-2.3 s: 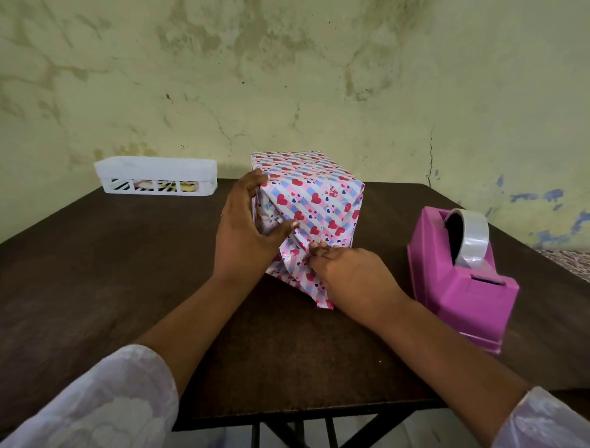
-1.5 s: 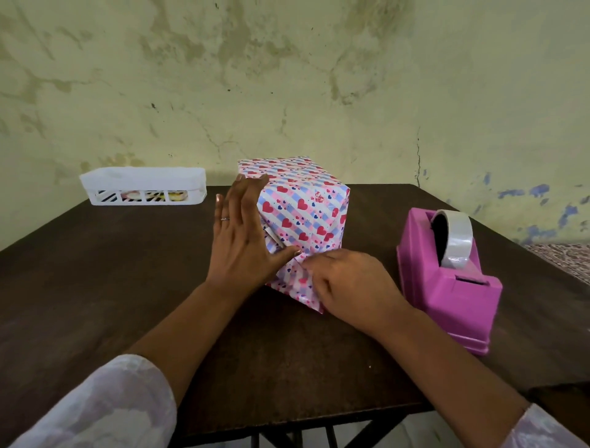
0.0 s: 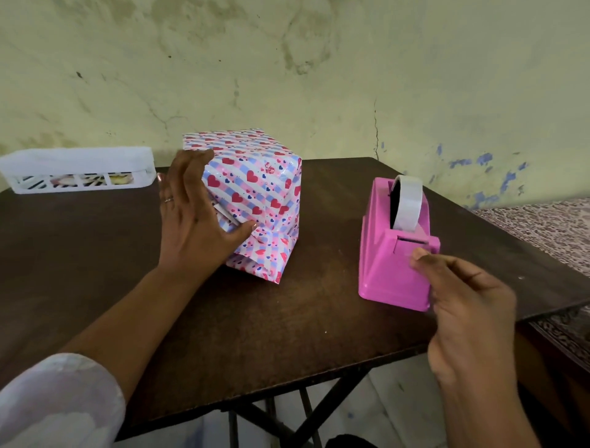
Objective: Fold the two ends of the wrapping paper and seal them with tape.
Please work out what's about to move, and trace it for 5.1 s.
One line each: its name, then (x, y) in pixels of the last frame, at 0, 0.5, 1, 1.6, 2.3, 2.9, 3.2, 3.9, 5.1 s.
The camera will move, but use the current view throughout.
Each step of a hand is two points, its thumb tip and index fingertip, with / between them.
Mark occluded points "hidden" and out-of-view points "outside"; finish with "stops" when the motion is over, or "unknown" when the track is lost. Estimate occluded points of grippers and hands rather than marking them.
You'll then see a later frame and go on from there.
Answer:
piece of clear tape: (417, 246) (436, 260) (278, 242) (264, 221) hidden hidden hidden hidden hidden
piece of clear tape: hidden hidden hidden hidden hidden hidden hidden (413, 228) (432, 299)
left hand: (258, 215)/(207, 152) (256, 216)/(209, 153) (255, 219)/(208, 154) (256, 214)/(212, 154) (254, 215)/(210, 155) (251, 214)/(210, 157) (242, 209)/(207, 157) (240, 213)/(220, 164) (241, 211)/(221, 165)
right hand: (407, 253)/(416, 254) (424, 266)/(430, 288) (274, 241)/(277, 248) (262, 218)/(272, 225) (293, 237)/(295, 222) (298, 284)/(264, 264) (416, 223)/(437, 213) (428, 215)/(413, 218) (412, 298)/(414, 314)

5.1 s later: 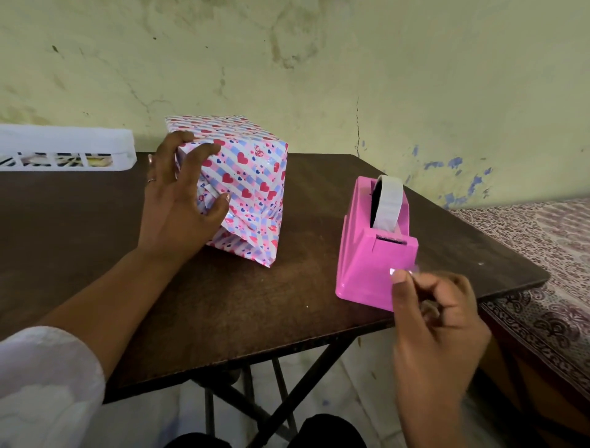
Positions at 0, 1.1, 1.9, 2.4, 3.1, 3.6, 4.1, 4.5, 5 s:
box wrapped in heart-patterned paper: (234, 183) (230, 179) (231, 182) (230, 182) (231, 182) (229, 184) (232, 185) (230, 185) (226, 172)
piece of clear tape: (402, 271) (218, 203) (219, 192) (225, 193) hidden hidden hidden hidden hidden
left hand: (228, 192)/(209, 146) (214, 198)/(215, 143) (209, 180)/(213, 145) (217, 183)/(213, 145) stops
right hand: (385, 271)/(387, 283) (227, 202)/(217, 208) (223, 191)/(223, 201) (224, 185)/(226, 203) (236, 222)/(246, 227) (246, 256)/(263, 238) (278, 276)/(270, 256) (281, 269)/(274, 264) (260, 197)/(266, 200)

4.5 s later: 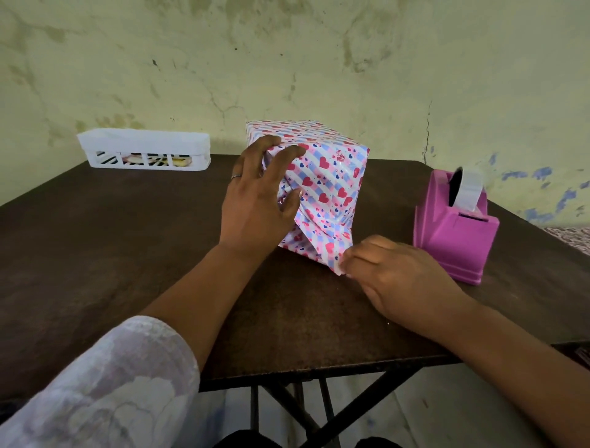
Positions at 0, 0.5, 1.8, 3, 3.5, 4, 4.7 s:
box wrapped in heart-patterned paper: (310, 189) (308, 176) (313, 183) (314, 185) (314, 185) (314, 185) (311, 180)
left hand: (300, 186)/(295, 148) (301, 187)/(290, 146) (323, 263)/(320, 236) (317, 229)/(313, 229) (313, 200)/(287, 152) (322, 213)/(288, 153) (321, 238)/(318, 225)
right hand: (357, 278)/(348, 272) (344, 203)/(346, 206) (366, 249)/(335, 242) (324, 227)/(346, 149) (321, 193)/(347, 155) (336, 220)/(327, 203) (322, 234)/(329, 225)

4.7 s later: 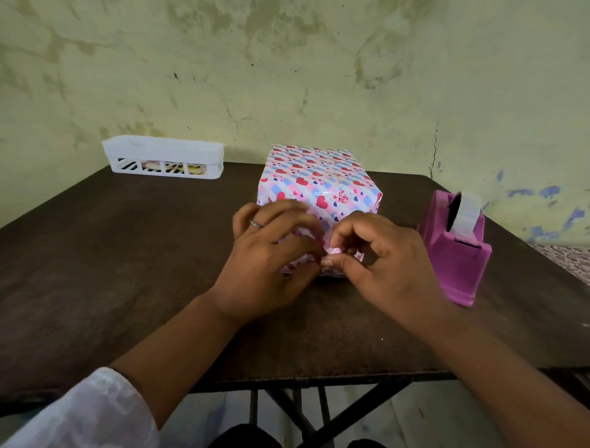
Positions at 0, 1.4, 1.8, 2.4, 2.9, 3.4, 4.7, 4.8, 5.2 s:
box wrapped in heart-patterned paper: (316, 206) (316, 208) (317, 211) (323, 211) (321, 210) (321, 211) (336, 209) stops
pink tape dispenser: (455, 246) (455, 246) (455, 246) (455, 246) (455, 246) (455, 246) (455, 246) (455, 246) (481, 249)
left hand: (323, 258)/(321, 247) (339, 260)/(330, 247) (341, 263)/(341, 259) (331, 221)/(319, 220) (327, 208)/(319, 209) (332, 229)/(319, 175) (373, 194)/(366, 162) stops
right hand: (324, 256)/(331, 249) (372, 202)/(357, 183) (366, 206)/(359, 183) (365, 204)/(356, 184) (339, 237)/(350, 190) (330, 219)/(353, 188) (466, 232)/(465, 239) (464, 229)/(474, 227) (508, 226)/(520, 230)

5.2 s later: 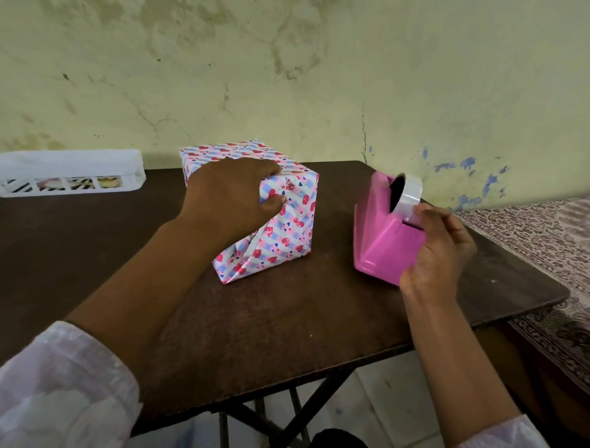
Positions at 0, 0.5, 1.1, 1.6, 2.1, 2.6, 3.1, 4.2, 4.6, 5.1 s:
box wrapped in heart-patterned paper: (256, 209) (256, 208) (255, 209) (235, 212) (229, 214) (230, 214) (229, 214) (235, 214) stops
piece of clear tape: hidden (405, 236) (422, 257) (265, 121) (285, 130) stops
left hand: (289, 187)/(278, 154) (290, 187)/(278, 153) (290, 189)/(279, 154) (251, 211)/(255, 175) (226, 279)/(217, 246) (226, 275)/(221, 252) (237, 274)/(230, 251) (237, 262)/(206, 182) (227, 253)/(198, 175) (250, 265)/(212, 182)
right hand: (414, 203)/(422, 206) (400, 234)/(413, 244) (418, 254)/(424, 271) (234, 240)/(259, 121) (233, 216)/(284, 134) (231, 215)/(282, 131) (231, 216)/(283, 133) (232, 228)/(276, 138) stops

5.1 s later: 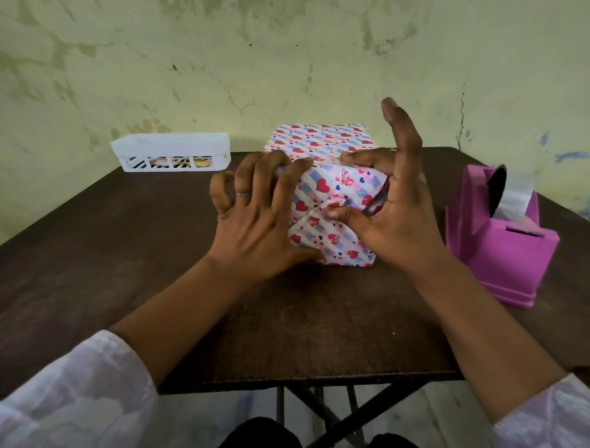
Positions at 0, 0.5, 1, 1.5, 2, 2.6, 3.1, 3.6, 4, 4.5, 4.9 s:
pink tape dispenser: (499, 234) (499, 234) (499, 234) (499, 234) (499, 234) (499, 234) (499, 234) (499, 234) (499, 234) (499, 234) (520, 237)
piece of clear tape: (386, 104) (382, 102) (374, 88) (385, 135) (346, 189) (337, 194) (332, 191) (333, 195) hidden hidden hidden
left hand: (331, 250)/(301, 161) (335, 198)/(294, 166) (332, 186)/(298, 171) (334, 202)/(304, 172) (330, 200)/(302, 171) (327, 194)/(304, 170) (334, 196)/(299, 172) (329, 184)/(299, 172) (336, 214)/(301, 167) (331, 209)/(299, 165) (331, 209)/(298, 166)
right hand: (318, 209)/(380, 110) (322, 204)/(380, 102) (327, 204)/(373, 90) (371, 162)/(386, 125) (339, 219)/(341, 177) (336, 191)/(350, 150) (332, 180)/(374, 156) (335, 192)/(376, 154) (384, 188)/(376, 163) (522, 210)/(523, 219) (558, 194)/(570, 178)

